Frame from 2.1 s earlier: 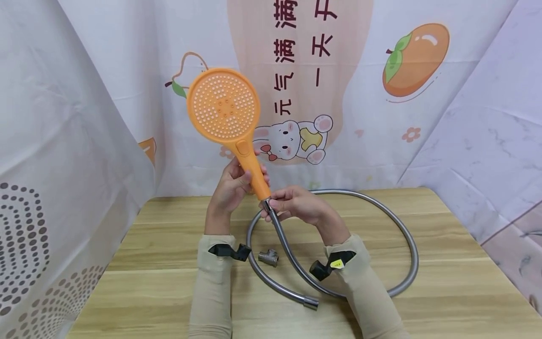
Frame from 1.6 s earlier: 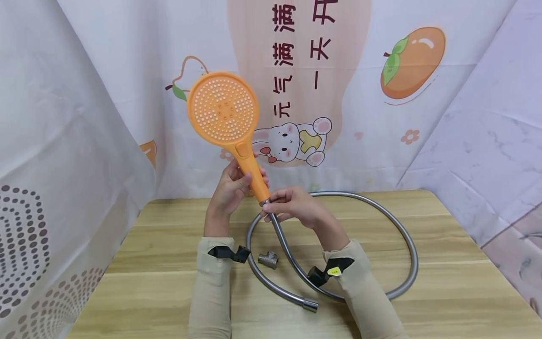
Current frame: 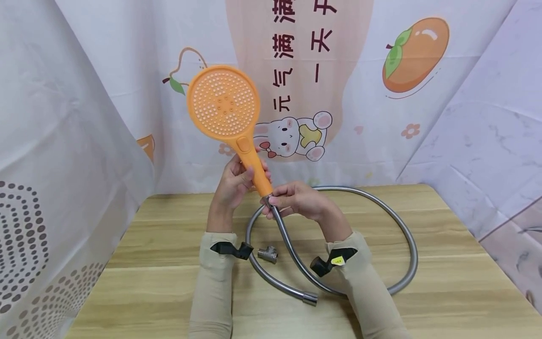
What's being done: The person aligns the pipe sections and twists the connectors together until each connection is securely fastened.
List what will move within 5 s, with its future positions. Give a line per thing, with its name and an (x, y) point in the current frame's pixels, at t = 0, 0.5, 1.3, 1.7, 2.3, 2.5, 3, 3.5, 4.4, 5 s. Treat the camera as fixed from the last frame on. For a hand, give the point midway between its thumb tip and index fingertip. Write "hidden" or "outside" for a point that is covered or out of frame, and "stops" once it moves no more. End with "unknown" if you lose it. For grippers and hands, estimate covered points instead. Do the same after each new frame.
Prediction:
orange handheld shower head: (230, 121) (229, 121) (231, 121) (231, 120) (220, 120) (223, 120) (219, 120) (218, 119) (225, 117) (226, 123)
flexible silver shower hose: (410, 235) (408, 237) (406, 239) (404, 240) (402, 241) stops
right hand: (264, 203) (261, 203) (261, 204) (260, 204) (256, 202) (258, 204) (257, 204) (259, 207) (255, 206) (252, 209)

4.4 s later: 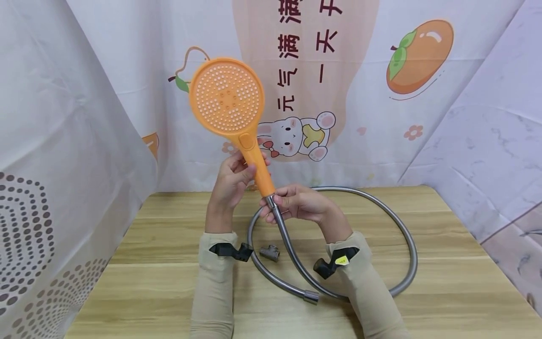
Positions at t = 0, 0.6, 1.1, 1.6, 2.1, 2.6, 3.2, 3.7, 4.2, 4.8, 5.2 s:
orange handheld shower head: (234, 115) (233, 122) (230, 130) (230, 141) (224, 150) (214, 160) (209, 172) (208, 181) (210, 183) (207, 186) (207, 189)
left hand: (254, 154) (250, 155) (247, 162) (244, 170) (237, 179) (228, 186) (221, 197) (219, 202) (220, 203) (219, 206) (219, 208)
right hand: (264, 204) (259, 207) (257, 213) (256, 222) (255, 228) (261, 235) (264, 246) (265, 254) stops

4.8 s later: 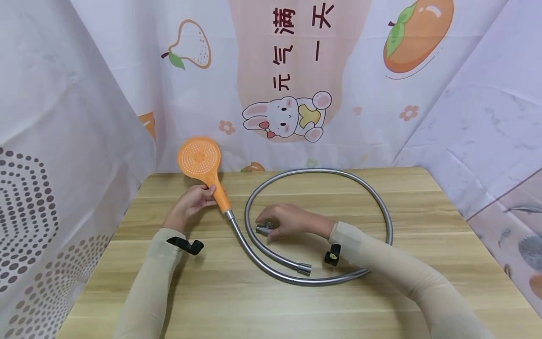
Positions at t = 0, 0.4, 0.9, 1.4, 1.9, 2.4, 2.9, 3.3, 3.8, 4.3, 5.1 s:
orange handheld shower head: (204, 169) (204, 171) (204, 174) (203, 176) (204, 176) (205, 176) (206, 177) (207, 178) (207, 179) (208, 180) (206, 176)
right hand: (260, 234) (260, 234) (261, 235) (260, 235) (264, 231) (267, 223) stops

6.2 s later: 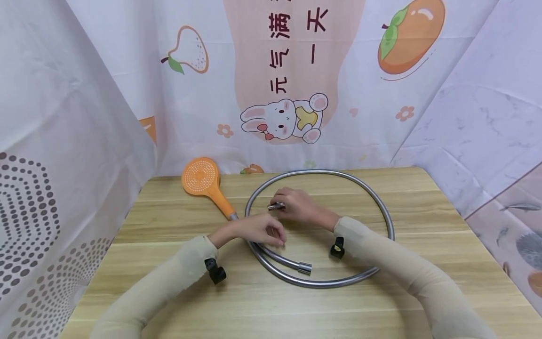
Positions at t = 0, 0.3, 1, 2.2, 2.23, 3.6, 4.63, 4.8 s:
flexible silver shower hose: (389, 221) (389, 221) (389, 221) (387, 216) (387, 216) (374, 273) (365, 278) (365, 278)
metal T-shaped pipe connector: (277, 206) (279, 202) (281, 198) (288, 187) (288, 187) (307, 159) stops
left hand: (281, 247) (288, 260) (291, 267) (296, 226) (296, 225) (277, 167) (282, 160) (283, 161)
right hand: (271, 210) (274, 205) (276, 200) (283, 189) (284, 189) (304, 161) stops

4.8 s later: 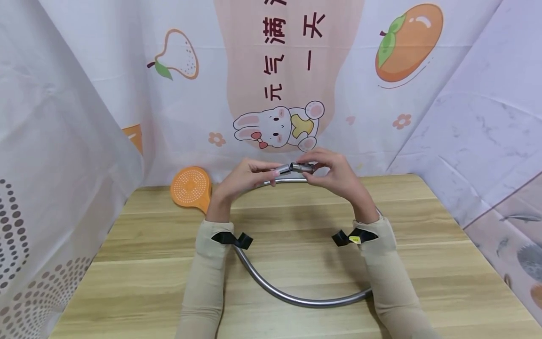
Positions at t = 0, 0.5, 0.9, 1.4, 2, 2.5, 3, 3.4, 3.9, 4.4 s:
flexible silver shower hose: (366, 294) (379, 212) (380, 213) (382, 214) (387, 221) (385, 222) (384, 222) (380, 215) stops

